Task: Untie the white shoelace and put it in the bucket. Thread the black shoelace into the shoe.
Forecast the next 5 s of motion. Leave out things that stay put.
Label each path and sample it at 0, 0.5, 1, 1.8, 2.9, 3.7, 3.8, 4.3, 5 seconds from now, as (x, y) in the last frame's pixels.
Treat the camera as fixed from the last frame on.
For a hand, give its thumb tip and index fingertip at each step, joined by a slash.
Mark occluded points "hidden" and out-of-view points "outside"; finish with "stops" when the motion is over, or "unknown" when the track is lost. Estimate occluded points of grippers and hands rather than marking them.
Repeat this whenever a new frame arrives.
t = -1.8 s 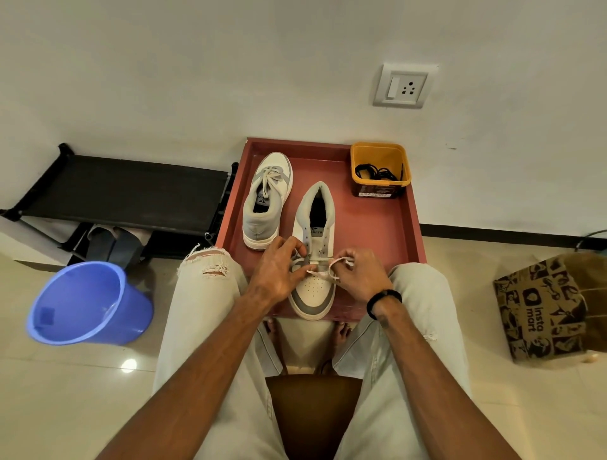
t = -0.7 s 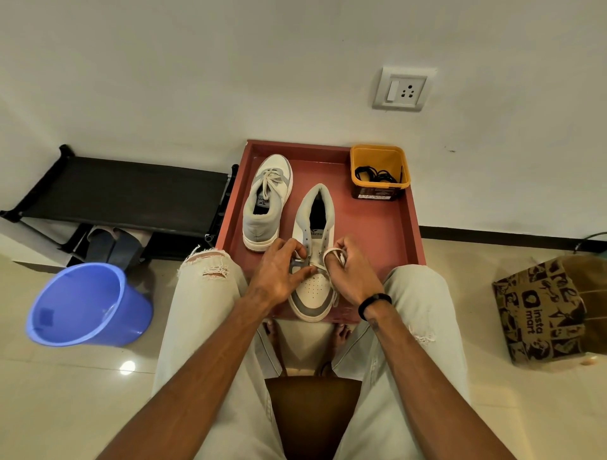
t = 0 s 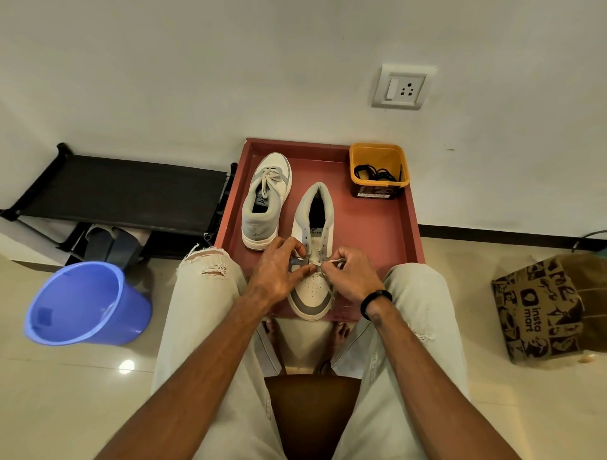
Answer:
white shoelace: (328, 263) (330, 260) (338, 268) (330, 261) (253, 239) (85, 295) (75, 293) (106, 307) (106, 307)
left hand: (314, 268)/(303, 254) (314, 267)/(303, 252) (340, 286)/(310, 273) (321, 265)/(312, 269) (238, 241)/(242, 240) (53, 305)/(56, 304) (43, 301)/(49, 298) (54, 316)/(53, 306) (212, 192)/(221, 193)
right hand: (325, 265)/(332, 271) (336, 255)/(349, 261) (337, 253)/(342, 257) (324, 268)/(325, 261) (241, 226)/(250, 224) (74, 299)/(75, 292) (57, 300)/(61, 291) (107, 281)/(96, 267) (238, 214)/(234, 205)

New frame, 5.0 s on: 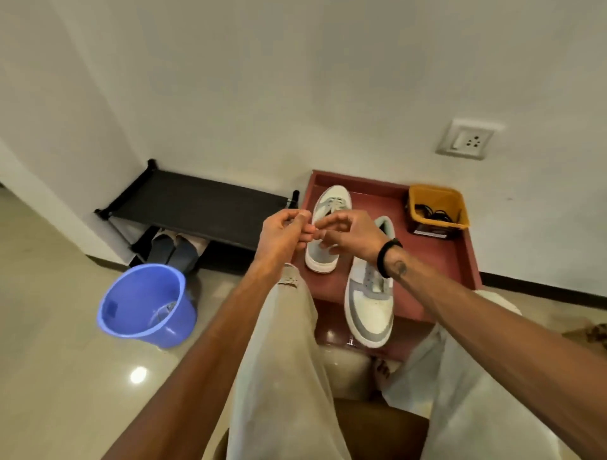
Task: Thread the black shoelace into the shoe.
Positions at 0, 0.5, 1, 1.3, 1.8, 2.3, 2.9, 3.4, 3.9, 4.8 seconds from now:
black shoelace: (440, 216) (440, 216) (440, 216) (435, 213) (439, 209) (459, 203) (420, 264) (411, 234) (386, 230) (386, 231)
left hand: (306, 214)/(310, 216) (420, 204)/(420, 207) (428, 204)/(431, 202) (428, 205)/(426, 204) (429, 200)/(427, 202) (460, 183)/(454, 191) (406, 250)/(405, 256) (386, 238)/(374, 202) (341, 215)/(343, 203) (350, 222)/(343, 215)
right hand: (323, 236)/(319, 228) (447, 207)/(450, 203) (447, 205)/(449, 206) (442, 198)/(438, 206) (450, 205)/(450, 200) (465, 190)/(466, 188) (429, 249)/(431, 248) (417, 242)/(415, 255) (425, 248)/(418, 260) (417, 248)/(413, 263)

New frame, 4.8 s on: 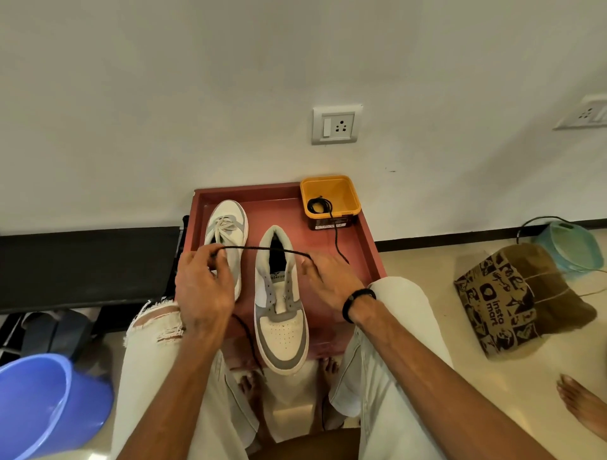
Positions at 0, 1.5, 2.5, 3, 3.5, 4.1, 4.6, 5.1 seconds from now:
black shoelace: (266, 248) (300, 250) (302, 247) (302, 250) (311, 239) (309, 248) (322, 246) (322, 246)
left hand: (222, 252)/(215, 244) (266, 266)/(268, 255) (285, 264)/(286, 255) (271, 270)/(270, 260) (277, 267)/(278, 259) (261, 264)/(260, 256) (285, 275)/(285, 262) (286, 296)/(286, 297)
right hand: (303, 257)/(306, 272) (280, 285)/(292, 230) (290, 270)/(282, 262) (317, 245)/(312, 246) (292, 274)/(288, 252) (348, 231)/(344, 228) (293, 276)/(287, 271) (310, 294)/(304, 296)

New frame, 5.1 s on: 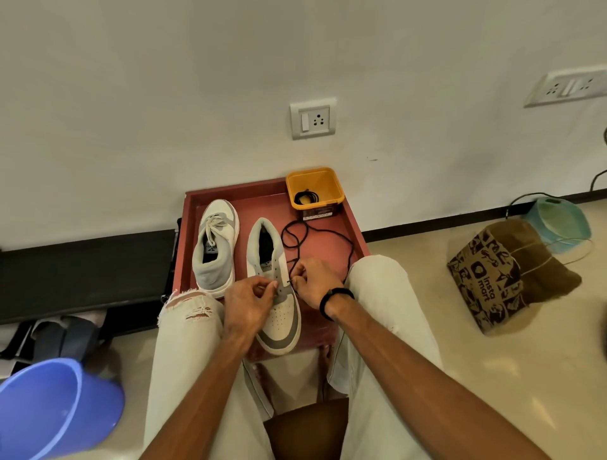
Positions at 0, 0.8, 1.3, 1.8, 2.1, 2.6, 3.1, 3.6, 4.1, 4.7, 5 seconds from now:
black shoelace: (305, 232) (303, 235) (303, 234) (301, 239) (298, 238) (298, 237) (299, 238) (299, 243) stops
left hand: (274, 281)/(275, 283) (272, 292)/(278, 289) (272, 289)/(272, 293) (253, 271)/(257, 275) (247, 264)/(254, 265) (258, 272)/(263, 271) (269, 293)/(258, 293) (266, 301)/(257, 294) (260, 301)/(258, 293) stops
right hand: (297, 278)/(292, 280) (287, 286)/(284, 290) (284, 293)/(279, 274) (272, 298)/(275, 277) (265, 280)/(265, 272) (268, 272)/(265, 271) (271, 278)/(270, 283) (269, 291)/(262, 297) (268, 294)/(268, 302) stops

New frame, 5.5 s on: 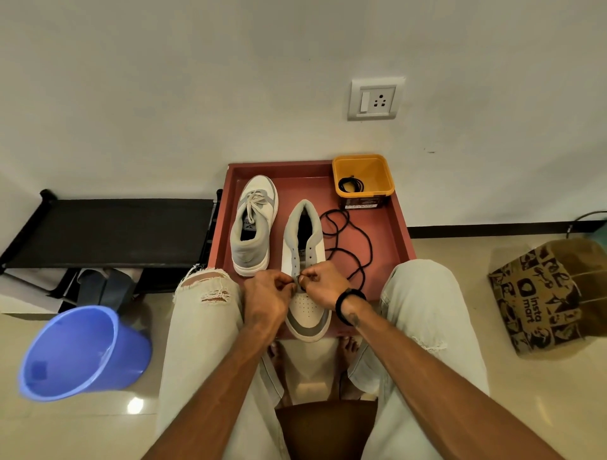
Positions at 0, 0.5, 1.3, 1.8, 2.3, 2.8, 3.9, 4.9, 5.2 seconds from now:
black shoelace: (340, 234) (343, 233) (342, 230) (343, 234) (348, 233) (350, 248) (287, 262) (273, 245) (286, 261)
left hand: (293, 284)/(292, 278) (273, 268)/(275, 267) (284, 278)/(287, 278) (267, 259)/(271, 256) (297, 267)/(289, 287) (300, 262)/(287, 262) (299, 263)/(295, 263) (299, 271)/(294, 273) (270, 248)/(266, 251)
right hand: (303, 279)/(307, 294) (300, 298)/(302, 280) (293, 300)/(312, 275) (295, 292)/(318, 270) (292, 288)/(313, 270) (294, 289)/(314, 271) (294, 290)/(311, 270) (291, 291)/(308, 270) (296, 290)/(310, 268)

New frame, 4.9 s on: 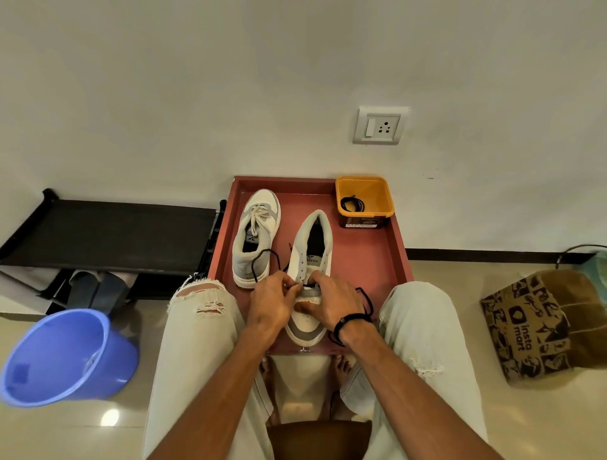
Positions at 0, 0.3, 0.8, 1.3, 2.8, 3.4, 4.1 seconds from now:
black shoelace: (275, 258) (287, 275) (279, 272) (285, 269) (243, 200) (188, 55) (333, 231)
left hand: (299, 285)/(294, 287) (272, 261)/(269, 264) (291, 264)/(283, 287) (297, 270)/(292, 280) (187, 73)/(194, 82) outside (311, 255)/(308, 253)
right hand: (291, 305)/(308, 285) (295, 304)/(310, 283) (295, 304)/(308, 282) (295, 303)/(308, 280) (231, 78)/(248, 110) outside (342, 278)/(342, 283)

